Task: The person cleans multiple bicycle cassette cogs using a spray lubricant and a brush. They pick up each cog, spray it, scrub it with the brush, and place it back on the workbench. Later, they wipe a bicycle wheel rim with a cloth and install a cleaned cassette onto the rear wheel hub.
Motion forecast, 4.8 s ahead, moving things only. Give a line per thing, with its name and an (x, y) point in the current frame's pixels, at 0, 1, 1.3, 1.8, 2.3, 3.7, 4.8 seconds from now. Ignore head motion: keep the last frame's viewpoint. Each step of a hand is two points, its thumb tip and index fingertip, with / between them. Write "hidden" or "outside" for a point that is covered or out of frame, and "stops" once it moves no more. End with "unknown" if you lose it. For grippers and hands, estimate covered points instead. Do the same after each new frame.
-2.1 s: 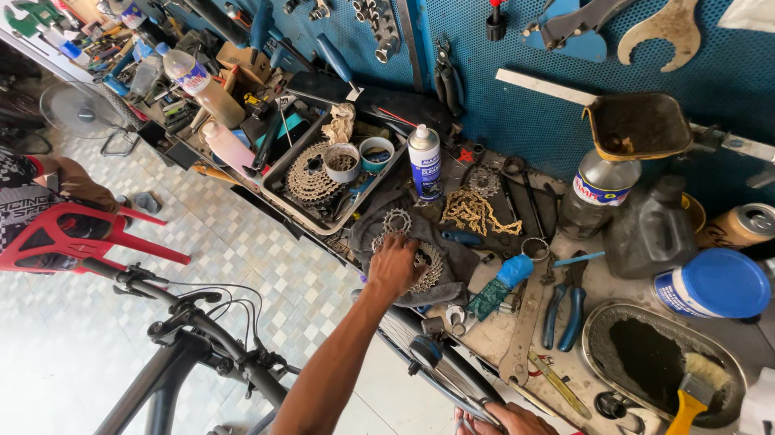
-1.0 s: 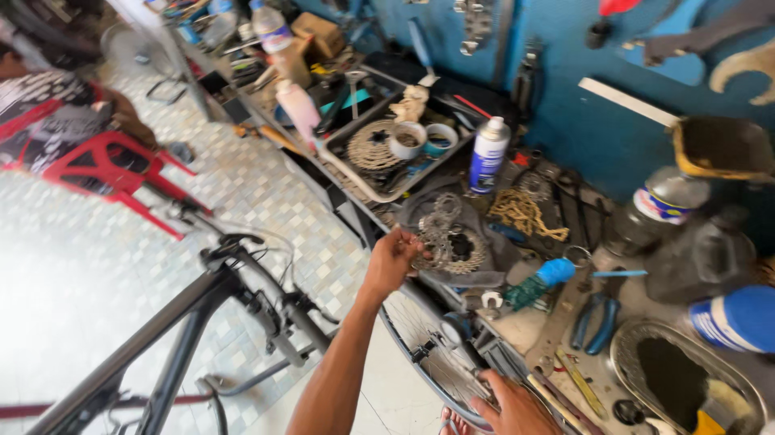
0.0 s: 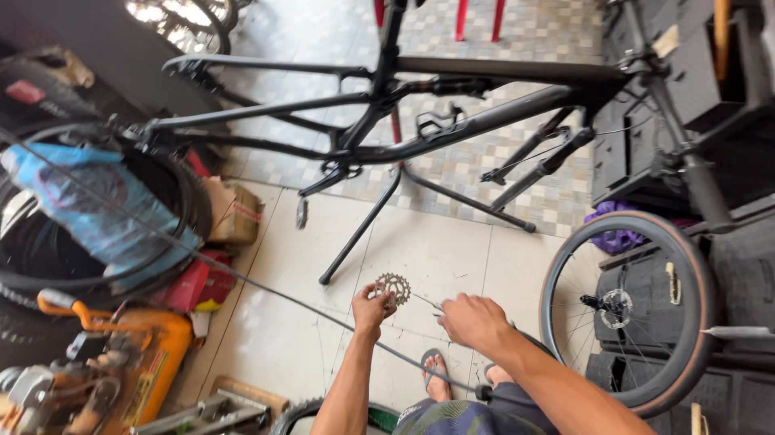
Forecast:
metal air blow gun with hose: (438, 309) (407, 296) (415, 297) (399, 284) (407, 285) (445, 248) (437, 298)
small silver sprocket: (391, 289) (383, 290) (383, 283) (386, 282) (385, 271) (414, 260) (397, 244)
left hand: (388, 292)/(384, 284) (380, 292)/(376, 283) (377, 286)/(372, 277) (383, 284)/(381, 274) (380, 274)/(378, 264) (413, 270)/(419, 257) (391, 242)/(391, 237)
right hand: (440, 320)/(451, 317) (411, 303)/(424, 304) (424, 304)/(435, 307) (404, 293)/(418, 295) (413, 291)/(425, 292) (427, 246)/(431, 266) (441, 312)/(453, 300)

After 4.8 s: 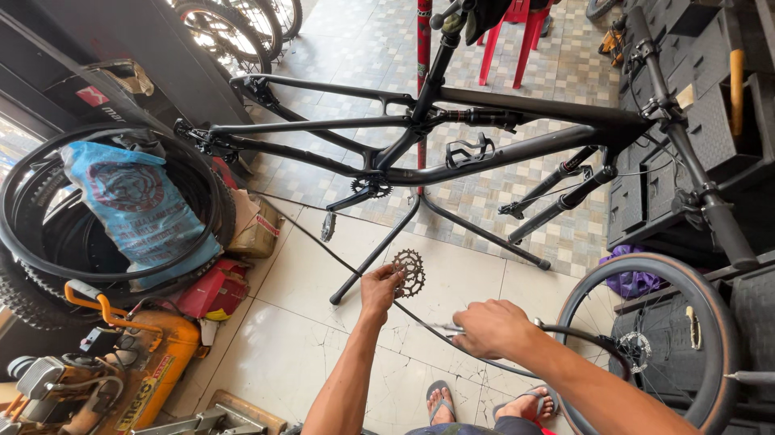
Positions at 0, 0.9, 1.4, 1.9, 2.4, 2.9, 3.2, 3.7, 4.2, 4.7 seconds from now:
metal air blow gun with hose: (451, 327) (447, 299) (464, 281) (465, 283) (472, 292) (496, 323) (621, 384) outside outside outside
small silver sprocket: (408, 273) (415, 278) (415, 279) (426, 281) (430, 278) (456, 295) (514, 346) outside outside outside
left hand: (402, 271)/(402, 265) (409, 275)/(409, 268) (410, 277)/(411, 270) (420, 279)/(420, 273) (424, 276)/(424, 270) (451, 293)/(453, 288) (513, 341)/(516, 340) outside outside outside
right hand: (455, 342)/(466, 330) (452, 308)/(469, 309) (462, 293)/(474, 293) (462, 297)/(478, 296) (473, 305)/(488, 307) (499, 334)/(511, 335) (617, 394)/(624, 399) outside outside outside

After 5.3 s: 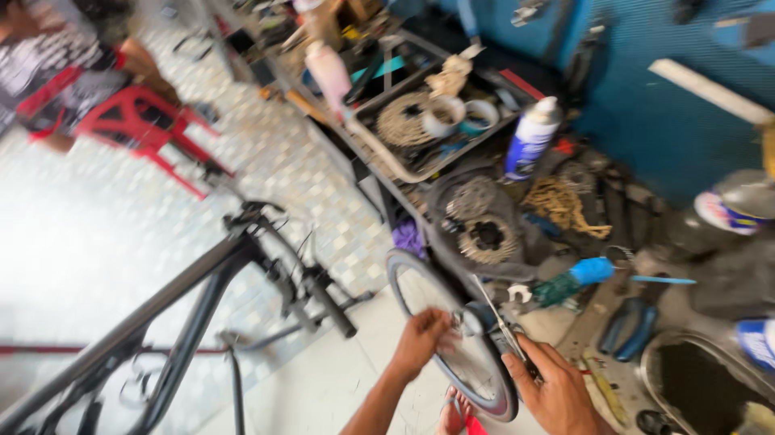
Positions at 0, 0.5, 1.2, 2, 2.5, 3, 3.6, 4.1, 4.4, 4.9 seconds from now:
metal air blow gun with hose: (511, 342) outside outside (531, 405) (557, 390) (538, 372) (517, 373) outside outside outside
small metal spacer ring: (457, 320) (325, 404) (312, 434) (451, 258) hidden hidden hidden hidden hidden hidden
cassette cog cluster with black carrier: (487, 238) (487, 238) (487, 238) (487, 238) (487, 238) (498, 238) (457, 262) outside outside outside
left hand: (444, 317)/(449, 320) (316, 410)/(324, 408) outside (443, 257)/(441, 256) (443, 235)/(435, 227) (503, 266)/(486, 245) (448, 274)/(449, 264) outside/(313, 434) outside outside
right hand: (509, 359)/(518, 334) outside outside (519, 411)/(522, 389) (551, 392)/(558, 382) (534, 379)/(540, 364) (512, 393)/(523, 357) outside outside outside

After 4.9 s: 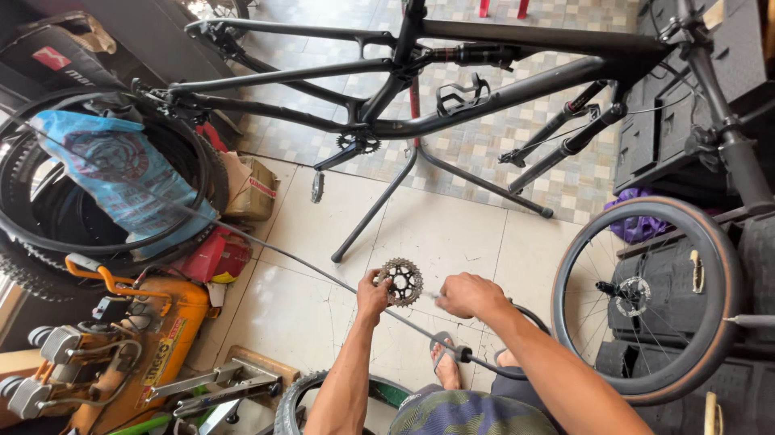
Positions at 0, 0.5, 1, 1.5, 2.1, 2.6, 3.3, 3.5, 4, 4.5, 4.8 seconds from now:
metal air blow gun with hose: (441, 295) (420, 284) (430, 276) (444, 290) (435, 282) (431, 281) (418, 280) (424, 295) (440, 283) (459, 268) (438, 268)
cassette cog cluster with black carrier: (401, 282) (402, 281) (407, 281) (406, 275) (417, 276) (416, 275) (408, 262) (407, 258) (408, 243) (412, 248) (424, 255)
left hand: (390, 279)/(388, 272) (387, 272)/(390, 267) (403, 287)/(394, 271) (398, 278)/(395, 271) (407, 277)/(404, 264) (406, 280)/(408, 265) (398, 261)/(407, 257) (394, 257)/(403, 253) (392, 255)/(397, 241) (399, 256)/(403, 245) (409, 261)/(416, 250)
right hand: (440, 303)/(447, 305) (422, 293)/(433, 293) (433, 282)/(447, 285) (448, 299)/(460, 297) (439, 293)/(446, 295) (437, 288)/(449, 288) (423, 291)/(438, 292) (425, 303)/(435, 299) (442, 294)/(456, 293) (463, 279)/(476, 284) (441, 275)/(454, 276)

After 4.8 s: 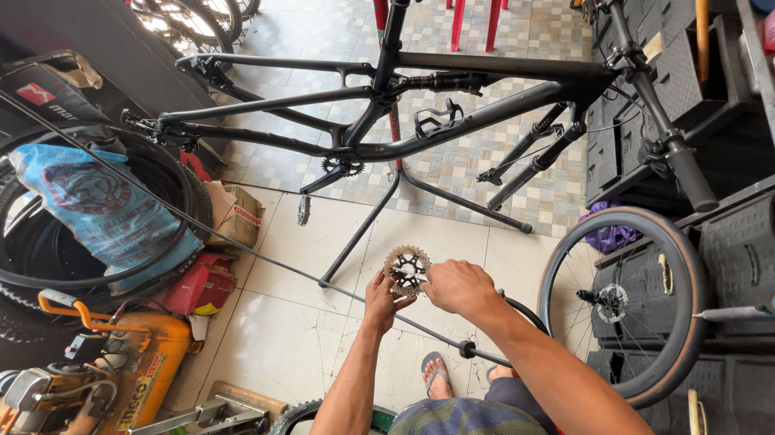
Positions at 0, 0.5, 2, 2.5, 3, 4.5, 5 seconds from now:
metal air blow gun with hose: (423, 279) (440, 294) (429, 283) (424, 270) (440, 276) (435, 255) (438, 253)
cassette cog cluster with black carrier: (407, 269) (398, 262) (396, 256) (400, 257) (400, 254) (412, 254) (409, 259)
left hand: (393, 276)/(399, 265) (383, 270)/(388, 258) (388, 268)/(380, 257) (387, 265)/(381, 254) (385, 262)/(377, 251) (397, 263)/(392, 251) (396, 264)/(390, 251)
right hand: (426, 286)/(438, 286) (447, 301)/(455, 300) (431, 290)/(438, 287) (427, 280)/(435, 283) (444, 283)/(456, 285) (439, 266)/(451, 269) (446, 263)/(457, 268)

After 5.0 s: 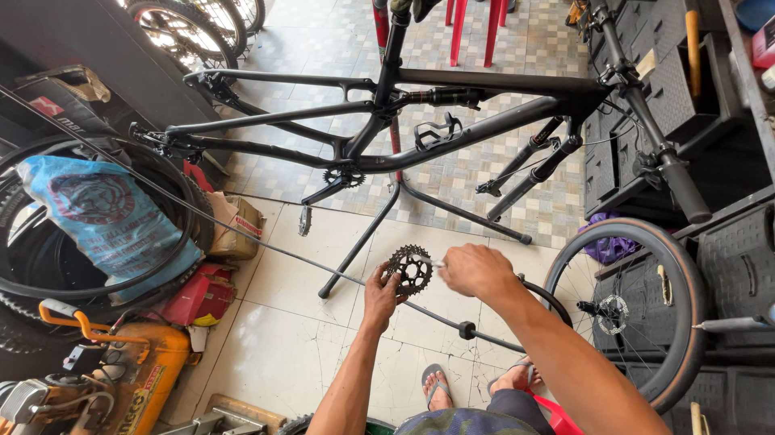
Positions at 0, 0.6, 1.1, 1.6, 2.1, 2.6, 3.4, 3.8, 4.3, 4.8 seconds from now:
metal air blow gun with hose: (438, 263) (450, 275) (429, 292) (421, 284) (423, 276) (424, 266) (447, 271) (449, 293) (442, 294) (431, 294)
left hand: (397, 274)/(392, 261) (383, 271)/(376, 263) (387, 267)/(379, 259) (380, 260)/(382, 257) (395, 276)/(387, 250) (395, 271)/(392, 253) (389, 269)/(387, 255) (386, 264)/(381, 250) (391, 264)/(386, 250) (396, 262)/(388, 249)
right hand: (446, 273)/(458, 279) (453, 283)/(467, 284) (432, 303)/(448, 304) (426, 294)/(440, 295) (428, 290)/(441, 291) (425, 277)/(441, 278) (448, 279)/(464, 282) (452, 303)/(467, 305) (449, 302)/(459, 302) (435, 301)/(445, 301)

